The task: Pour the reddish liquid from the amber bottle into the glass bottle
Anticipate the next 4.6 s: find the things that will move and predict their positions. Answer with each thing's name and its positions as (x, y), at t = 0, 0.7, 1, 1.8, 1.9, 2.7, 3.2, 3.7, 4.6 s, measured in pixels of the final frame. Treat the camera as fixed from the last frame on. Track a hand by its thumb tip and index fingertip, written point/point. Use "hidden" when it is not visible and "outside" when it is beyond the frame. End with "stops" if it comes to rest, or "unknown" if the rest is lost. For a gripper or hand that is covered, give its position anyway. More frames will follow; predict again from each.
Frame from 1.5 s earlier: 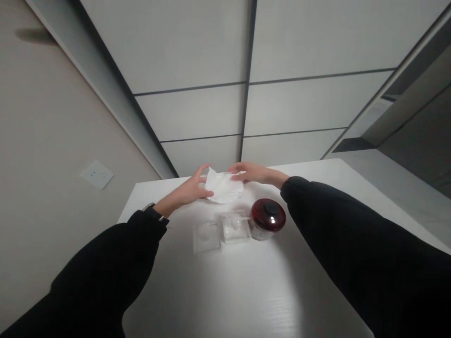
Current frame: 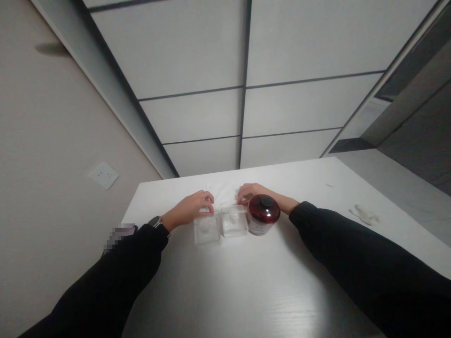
round amber bottle: (263, 214) (263, 214) (263, 214) (263, 214) (263, 214) (263, 214) (263, 214) (263, 214) (269, 233)
clear spray pump with tube: hidden (204, 228) (205, 235) (191, 219) (187, 214) (207, 188) (205, 187) (214, 189) (214, 189)
left hand: (215, 213)/(211, 215) (208, 234)/(210, 220) (206, 244)/(209, 213) (196, 226)/(187, 205) (192, 220)/(183, 199) (212, 184)/(210, 179) (212, 189)/(212, 183) (236, 241)/(247, 228) (237, 245)/(249, 219)
right hand: (237, 203)/(234, 199) (249, 189)/(233, 214) (253, 197)/(236, 223) (299, 190)/(267, 201) (301, 191)/(271, 199) (299, 188)/(276, 196) (301, 188)/(278, 195) (301, 190)/(276, 196) (273, 268)/(250, 220)

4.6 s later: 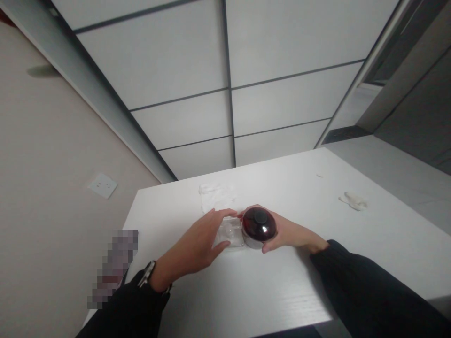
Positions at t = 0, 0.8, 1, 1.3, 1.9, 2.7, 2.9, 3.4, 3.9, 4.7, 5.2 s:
clear spray pump with tube: hidden hidden hidden hidden (227, 230) (207, 220) (206, 219) (204, 217) (195, 197) (207, 200) (207, 200)
left hand: (229, 240)/(238, 215) (226, 237)/(240, 221) (228, 241)/(241, 217) (232, 238)/(237, 222) (239, 238)/(227, 229) (219, 224)/(212, 216) (218, 224)/(211, 215) (214, 219)/(209, 213) (203, 196)/(200, 194) (223, 230)/(219, 208) (219, 248)/(222, 220)

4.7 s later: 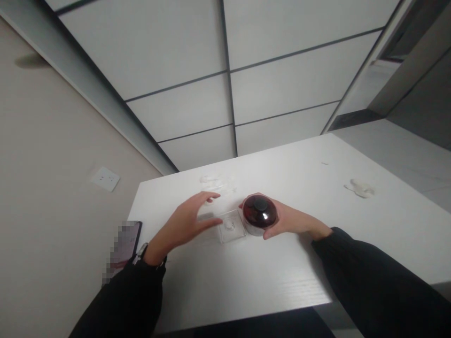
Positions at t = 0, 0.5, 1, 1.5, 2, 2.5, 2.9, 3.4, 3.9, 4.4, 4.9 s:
round amber bottle: (259, 214) (258, 215) (256, 217) (259, 218) (261, 219) (256, 216) (256, 216) (259, 217) (264, 226) (266, 247) (264, 266)
small black cap: (260, 204) (260, 204) (260, 204) (260, 203) (260, 202) (249, 184) (250, 189) (251, 193) (253, 198) stops
square clear glass bottle: (207, 231) (207, 231) (207, 231) (207, 231) (207, 231) (207, 231) (207, 231) (207, 231) (207, 231) (203, 232) (205, 277)
left hand: (223, 219)/(218, 198) (220, 237)/(222, 210) (242, 232)/(244, 196) (270, 217)/(261, 207) (272, 208)/(254, 200) (254, 193)/(255, 187) (258, 198)/(255, 195) (253, 198)/(259, 197) (231, 194)/(231, 180) (208, 245)/(197, 219) (211, 294)/(195, 246)
right hand: (261, 243)/(243, 205) (262, 243)/(244, 205) (261, 245)/(240, 205) (259, 244)/(239, 206) (261, 243)/(241, 207) (264, 245)/(241, 205) (264, 245)/(239, 202) (267, 247)/(241, 205) (275, 259)/(246, 216) (280, 286)/(243, 239) (284, 303)/(241, 255)

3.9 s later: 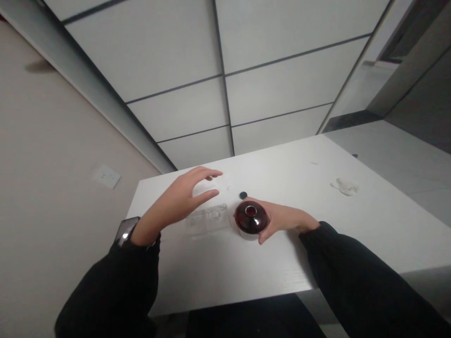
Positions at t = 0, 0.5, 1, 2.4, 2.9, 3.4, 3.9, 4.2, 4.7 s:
round amber bottle: (250, 220) (250, 238) (247, 255) stops
square clear glass bottle: (197, 223) (196, 226) (193, 263) (205, 262) (206, 260) stops
left hand: (218, 190)/(220, 177) (199, 238)/(190, 214) (197, 278)/(185, 237) (208, 286)/(203, 234) (207, 282)/(207, 231) (206, 288)/(207, 231) (204, 281)/(205, 230) (203, 283)/(206, 230) (206, 287)/(205, 229)
right hand: (257, 249)/(235, 211) (260, 272)/(231, 232) (262, 286)/(227, 246) (265, 290)/(231, 245) (267, 292)/(231, 246) (266, 290)/(230, 245) stops

